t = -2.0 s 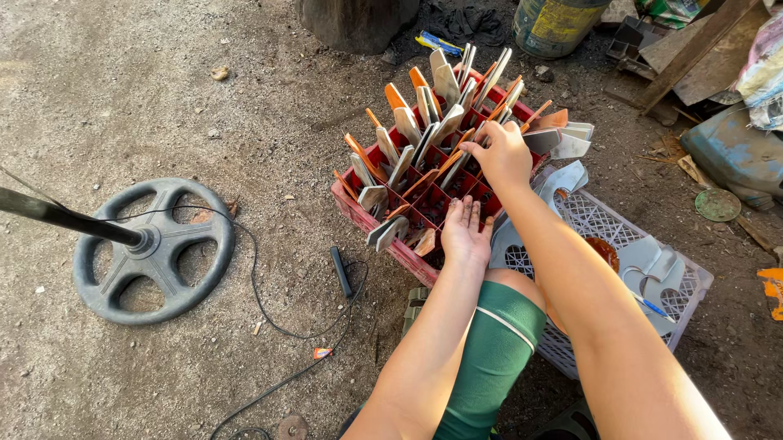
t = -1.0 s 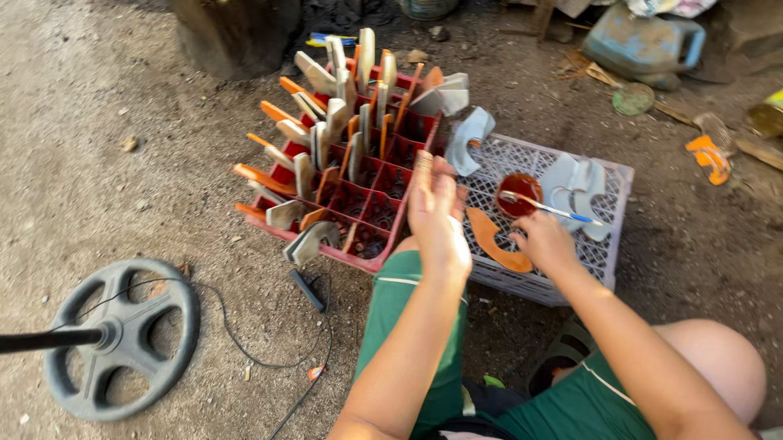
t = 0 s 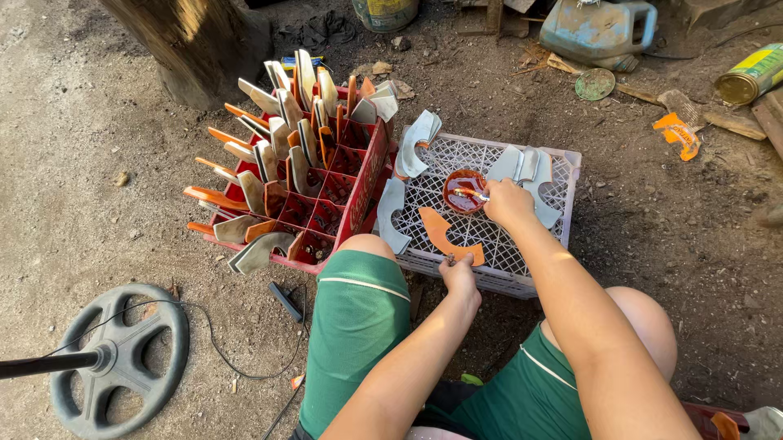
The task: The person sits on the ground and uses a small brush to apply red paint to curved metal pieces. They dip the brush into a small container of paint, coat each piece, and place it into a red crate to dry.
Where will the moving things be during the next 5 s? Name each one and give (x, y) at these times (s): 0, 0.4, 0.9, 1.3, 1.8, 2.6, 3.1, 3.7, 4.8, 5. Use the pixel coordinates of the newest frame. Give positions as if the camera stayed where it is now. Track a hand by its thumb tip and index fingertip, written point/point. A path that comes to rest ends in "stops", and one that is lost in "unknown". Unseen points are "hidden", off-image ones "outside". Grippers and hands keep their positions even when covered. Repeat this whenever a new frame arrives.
orange curved flat piece: (443, 243) (442, 243) (441, 235) (435, 228) (413, 127) (427, 146) (435, 148) (455, 158) stops
blue and white toothbrush: (482, 196) (500, 182) (495, 198) (499, 196) (481, 171) (488, 183) (500, 173) (491, 171) (490, 175) (516, 166)
left hand: (470, 253)/(451, 255) (467, 250)/(431, 249) (463, 245)/(428, 248) (446, 241)/(422, 237) (410, 142)/(409, 130) (425, 169)/(422, 142) (425, 164)/(425, 149) (446, 168)/(449, 154) stops
right hand: (490, 204)/(488, 193) (517, 189)/(513, 183) (512, 208)/(510, 200) (513, 207)/(511, 199) (492, 188)/(494, 178) (494, 193)/(498, 186) (509, 172)/(501, 179) (497, 176)/(503, 167) (500, 178)/(505, 171) (510, 178)/(516, 174)

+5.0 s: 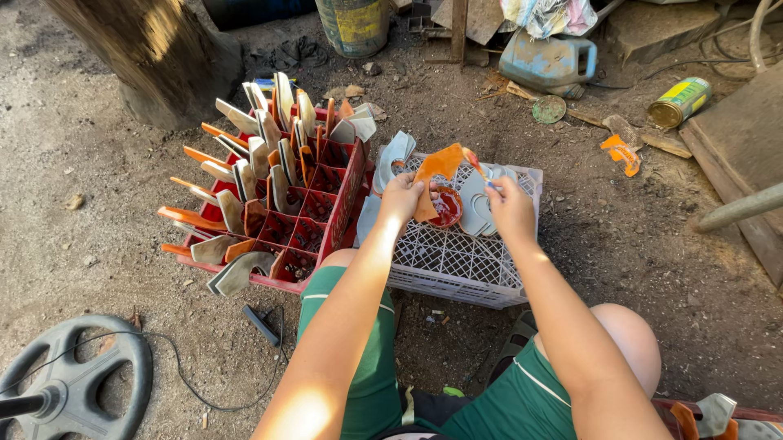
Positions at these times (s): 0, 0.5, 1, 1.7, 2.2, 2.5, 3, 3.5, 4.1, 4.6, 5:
orange curved flat piece: (428, 174) (432, 174) (447, 176) (452, 173) (446, 163) (449, 166) (453, 169) (434, 159) (438, 165) (428, 159) (438, 165)
blue and white toothbrush: (487, 180) (497, 172) (490, 176) (472, 193) (511, 176) (493, 175) (516, 162) (496, 170) (467, 183) (495, 172) (495, 169)
left hand: (422, 182)/(428, 174) (441, 194)/(435, 171) (420, 211)/(437, 185) (423, 205)/(441, 179) (420, 199)/(433, 174) (424, 203)/(437, 178) (422, 206)/(441, 178) (418, 171)/(428, 166) (418, 178)/(425, 173) (409, 175)/(418, 169) (420, 179)/(426, 173)
right hand: (482, 191)/(488, 187) (504, 178)/(500, 183) (488, 189)/(494, 184) (478, 196)/(483, 189) (506, 190)/(512, 187) (493, 192)/(498, 185) (518, 177)/(521, 173) (499, 186)/(503, 180) (479, 192)/(480, 181) (495, 187)/(502, 179) (496, 179)/(503, 173)

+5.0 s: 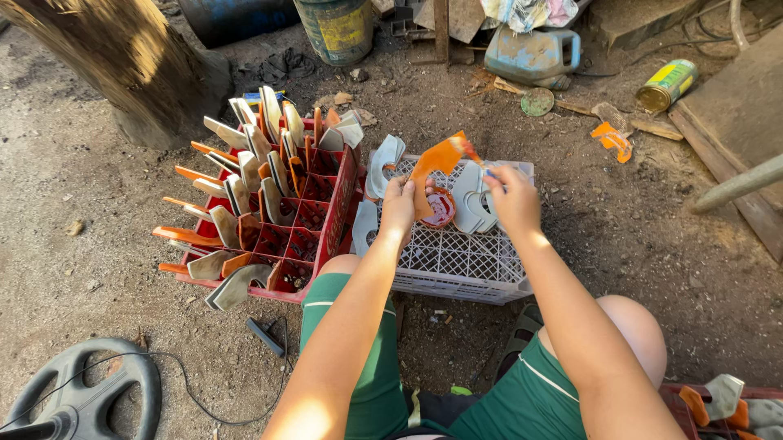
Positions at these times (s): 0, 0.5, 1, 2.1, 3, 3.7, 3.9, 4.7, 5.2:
orange curved flat piece: (427, 167) (410, 161) (428, 161) (464, 201) (418, 181) (429, 179) (432, 188) (431, 195) (436, 194)
blue and white toothbrush: (483, 167) (515, 162) (465, 169) (487, 157) (467, 197) (459, 198) (469, 187) (466, 195) (491, 186)
left hand: (410, 182)/(416, 176) (402, 183)/(410, 173) (423, 181)/(425, 169) (425, 209)/(438, 196) (394, 200)/(399, 196) (398, 196)/(403, 192) (401, 199)/(407, 194) (396, 204)/(405, 201) (399, 203)/(411, 197)
right hand: (485, 178)/(492, 172) (515, 166)/(515, 166) (449, 185)/(449, 189) (484, 174)/(481, 182) (466, 207)/(469, 197) (465, 207)/(463, 197) (468, 205)/(468, 196) (476, 202)/(475, 191) (488, 195)/(490, 186)

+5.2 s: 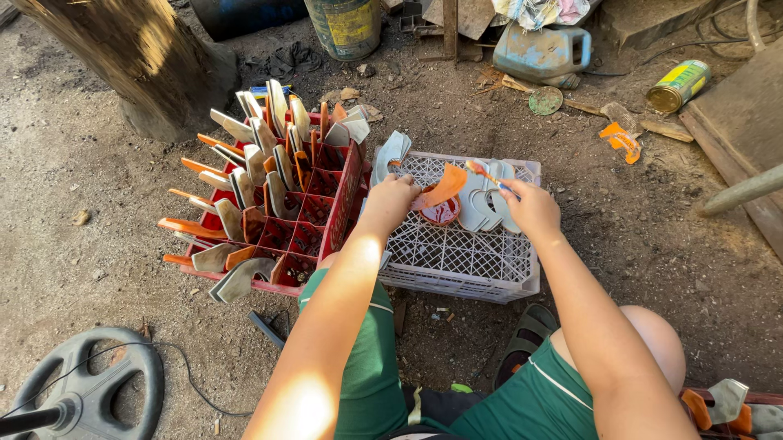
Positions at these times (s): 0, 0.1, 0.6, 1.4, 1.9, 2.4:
orange curved flat piece: (442, 191) (439, 187) (440, 182) (407, 210) (407, 211) (431, 215)
blue and white toothbrush: (498, 183) (484, 187) (468, 191) (472, 192) (473, 191) (468, 202)
left hand: (404, 199)/(416, 193) (405, 200)/(414, 195) (408, 201)/(415, 193) (402, 218)/(416, 208) (396, 219)/(414, 209) (418, 218)/(436, 213)
right hand: (495, 192)/(496, 183) (484, 199)/(482, 188) (481, 200)/(483, 187) (478, 200)/(478, 193) (482, 202)/(475, 202) (472, 213)/(467, 203)

